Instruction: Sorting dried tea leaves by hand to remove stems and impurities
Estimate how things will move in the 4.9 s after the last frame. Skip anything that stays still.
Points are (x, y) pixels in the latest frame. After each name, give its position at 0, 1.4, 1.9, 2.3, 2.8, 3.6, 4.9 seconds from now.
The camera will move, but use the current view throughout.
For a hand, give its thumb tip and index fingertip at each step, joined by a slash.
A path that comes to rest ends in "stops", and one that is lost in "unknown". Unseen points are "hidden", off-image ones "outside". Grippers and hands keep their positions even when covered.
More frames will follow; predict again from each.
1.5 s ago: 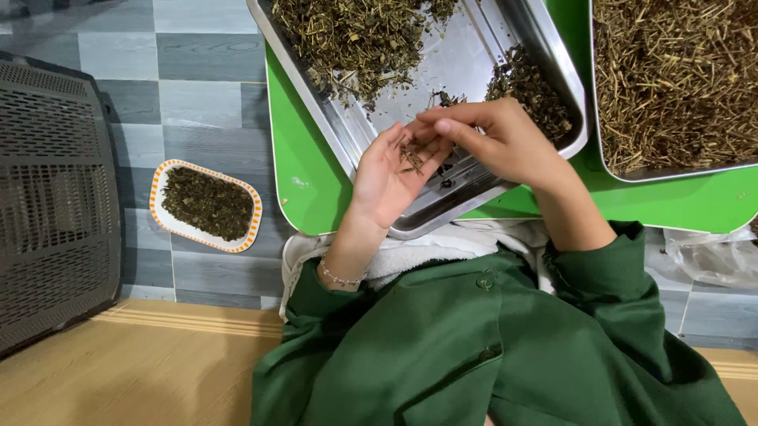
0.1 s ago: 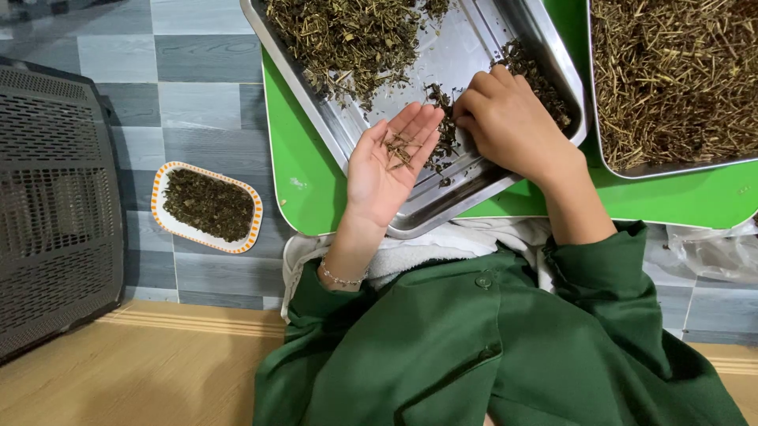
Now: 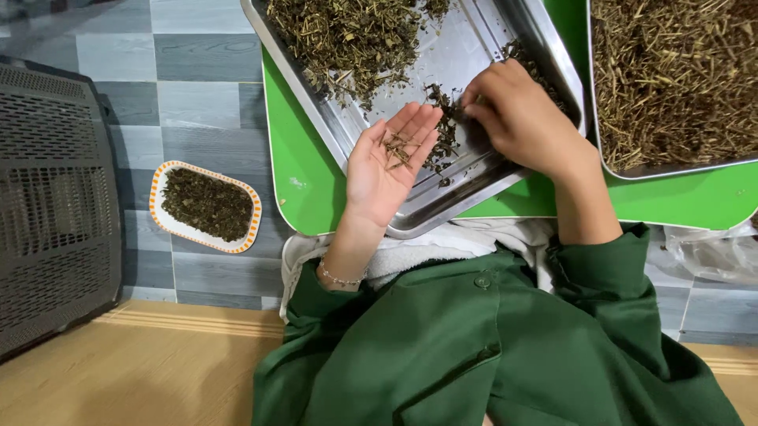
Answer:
small bunch of tea stems: (397, 149) (403, 150) (403, 152) (400, 152) (400, 156) (404, 173) (397, 158)
left hand: (384, 121)/(417, 108) (392, 123)/(428, 111) (393, 122)/(431, 113) (425, 141)/(431, 128) (427, 146)/(431, 143) (426, 148)/(433, 139) (387, 133)/(415, 133)
right hand: (470, 109)/(469, 110) (477, 130)/(478, 124) (466, 132)/(471, 135) (432, 141)/(438, 136) (432, 145)/(434, 138) (492, 116)/(492, 108) (501, 76)/(494, 60)

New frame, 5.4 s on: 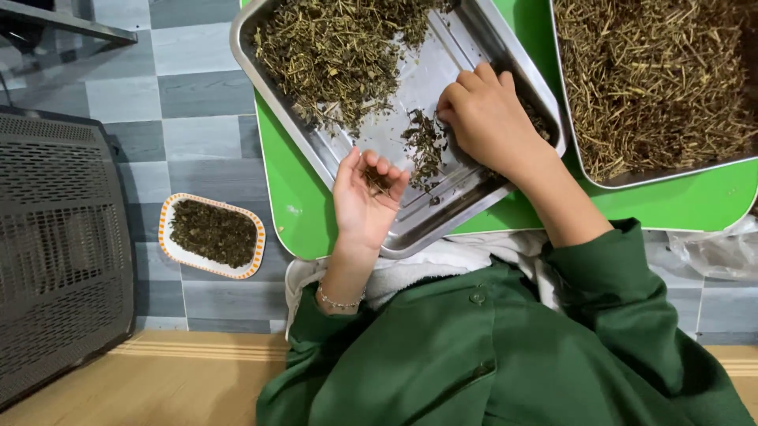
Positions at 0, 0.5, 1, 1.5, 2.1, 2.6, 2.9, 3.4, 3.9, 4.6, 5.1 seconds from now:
small bunch of tea stems: (377, 180) (396, 186) (401, 193) (408, 201) (404, 193) (389, 183) (388, 177) (390, 180) (381, 177) (373, 176) (379, 180)
left hand: (357, 152)/(371, 163) (396, 155)/(418, 154) (415, 171)/(421, 169) (421, 183)/(425, 184) (410, 177)/(431, 161) (383, 168)/(402, 154) (373, 164)/(399, 145) (375, 156)/(400, 141) (364, 150)/(384, 139) (344, 150)/(372, 133) (356, 148)/(381, 138)
right hand: (442, 111)/(448, 112) (425, 149)/(433, 141) (424, 162)/(425, 159) (433, 163)/(434, 171) (464, 155)/(467, 144) (451, 167)/(464, 156) (446, 179)/(453, 179) (449, 179)/(445, 182) (431, 191)/(429, 184) (389, 185)/(384, 181) (442, 188)/(444, 176)

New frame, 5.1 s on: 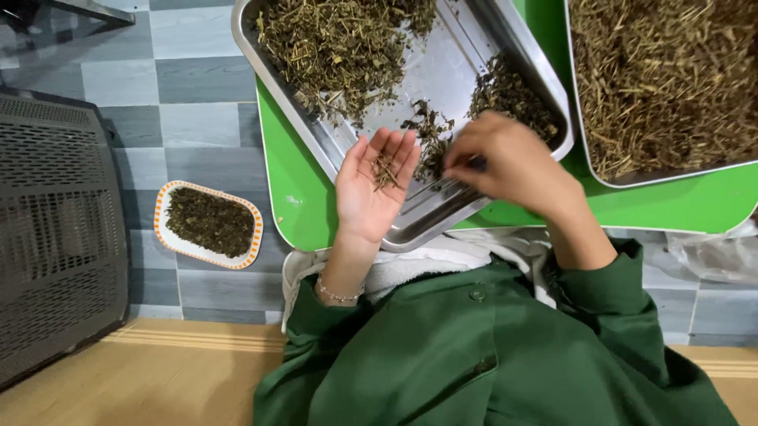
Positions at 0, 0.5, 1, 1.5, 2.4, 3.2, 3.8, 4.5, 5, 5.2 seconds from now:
small bunch of tea stems: (384, 173) (387, 173) (387, 174) (386, 172) (390, 179) (407, 188) (407, 192) (409, 193) (379, 174) (380, 175)
left hand: (361, 140)/(387, 130) (367, 141)/(390, 136) (367, 140)/(389, 137) (366, 140)/(388, 137) (372, 142)/(393, 147) (429, 163)/(436, 158) (426, 160)/(432, 159) (425, 159)/(438, 156) (356, 143)/(376, 136) (358, 144)/(378, 139)
right hand: (449, 182)/(451, 171) (447, 176)/(455, 164) (442, 173)/(446, 158) (440, 177)/(444, 165) (440, 196)/(448, 180) (440, 162)/(444, 152) (447, 155)/(456, 148) (454, 158)/(461, 149) (449, 121)/(446, 118) (436, 111)/(437, 114)

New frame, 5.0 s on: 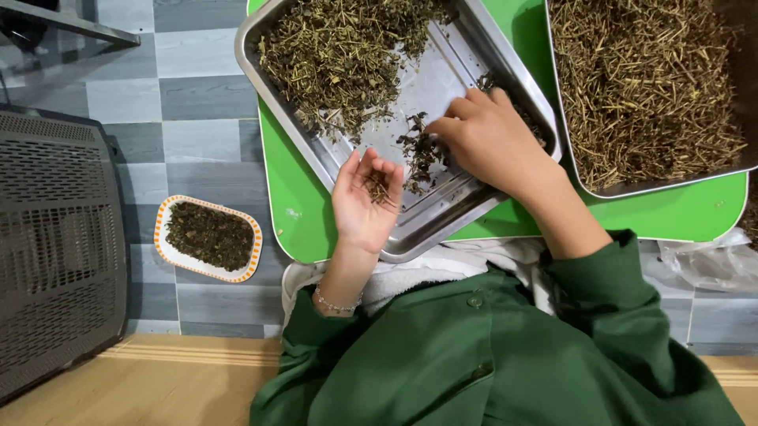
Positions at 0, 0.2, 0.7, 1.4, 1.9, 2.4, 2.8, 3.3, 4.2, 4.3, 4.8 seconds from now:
small bunch of tea stems: (378, 187) (378, 188) (379, 187) (386, 189) (393, 189) (383, 183) (386, 184) (374, 180) (395, 198) stops
left hand: (355, 157)/(374, 151) (357, 158)/(376, 154) (358, 156)/(376, 153) (368, 154)/(392, 150) (379, 156)/(408, 148) (366, 156)/(384, 152) (373, 155)/(397, 148) (353, 157)/(363, 151) (407, 168)/(414, 159) stops
right hand: (444, 137)/(441, 133) (431, 127)/(432, 130) (431, 146)/(437, 133) (444, 137)/(458, 133) (402, 180)/(403, 163) (422, 126)/(435, 117) (420, 144)/(421, 144) (407, 118)/(403, 113) (414, 170)/(415, 157) (410, 175)/(411, 151) (442, 166)/(446, 152)

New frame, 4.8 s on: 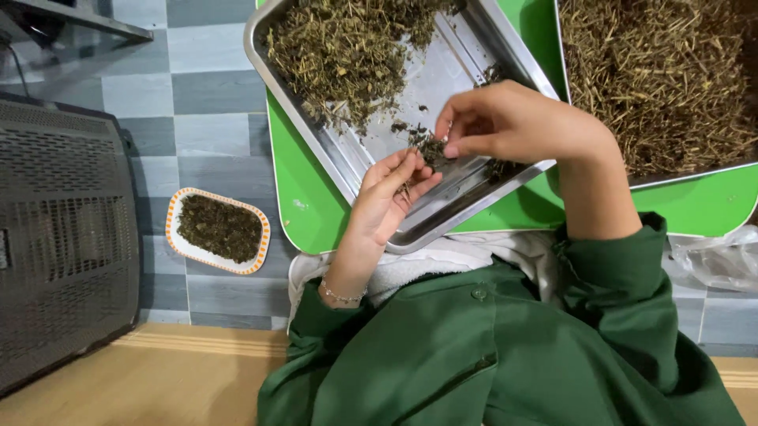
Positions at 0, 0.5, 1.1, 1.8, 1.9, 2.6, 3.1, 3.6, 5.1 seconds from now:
small bunch of tea stems: (402, 192) (412, 182) (394, 185) (386, 182) (387, 179) (386, 175) (395, 175) (389, 172) (387, 174)
left hand: (412, 157)/(421, 155) (412, 162)/(419, 158) (386, 156)/(401, 155) (374, 153)/(387, 153) (375, 151)/(388, 151) (374, 147)/(388, 148) (387, 146)/(412, 133) (380, 144)/(406, 129) (373, 147)/(396, 131)
right hand: (445, 159)/(449, 144) (421, 155)/(425, 152) (432, 152)/(426, 145) (450, 168)/(459, 149) (451, 166)/(457, 150) (443, 157)/(452, 150) (409, 160)/(408, 153) (450, 156)/(454, 148) (437, 172)/(448, 164)

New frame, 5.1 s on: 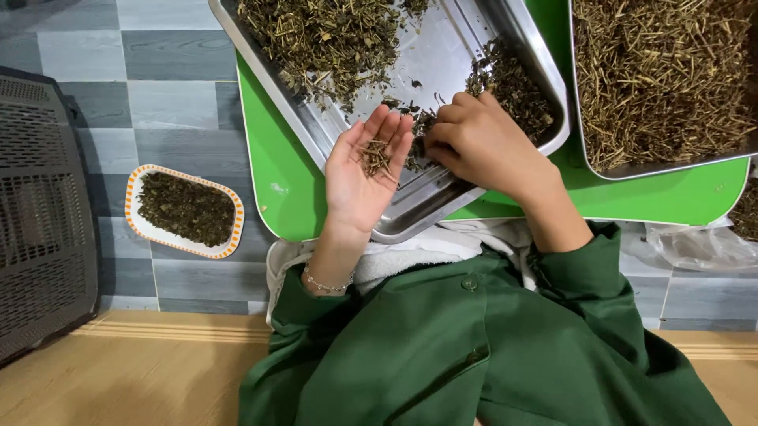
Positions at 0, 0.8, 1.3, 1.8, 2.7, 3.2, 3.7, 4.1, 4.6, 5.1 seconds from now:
small bunch of tea stems: (374, 157) (387, 171) (388, 177) (386, 167) (376, 161) stops
left hand: (359, 126)/(385, 110) (396, 133)/(406, 119) (403, 139)/(408, 131) (415, 144)/(422, 141) (373, 129)/(396, 120) (368, 124)/(389, 130) stops
right hand: (428, 156)/(439, 147) (432, 123)/(436, 117) (398, 141)/(401, 125) (440, 119)/(443, 114) (418, 168)/(427, 154) (439, 137)/(448, 126) (443, 155)/(451, 148) (449, 149)/(452, 144) (451, 144)/(445, 138) (452, 147)/(446, 139)

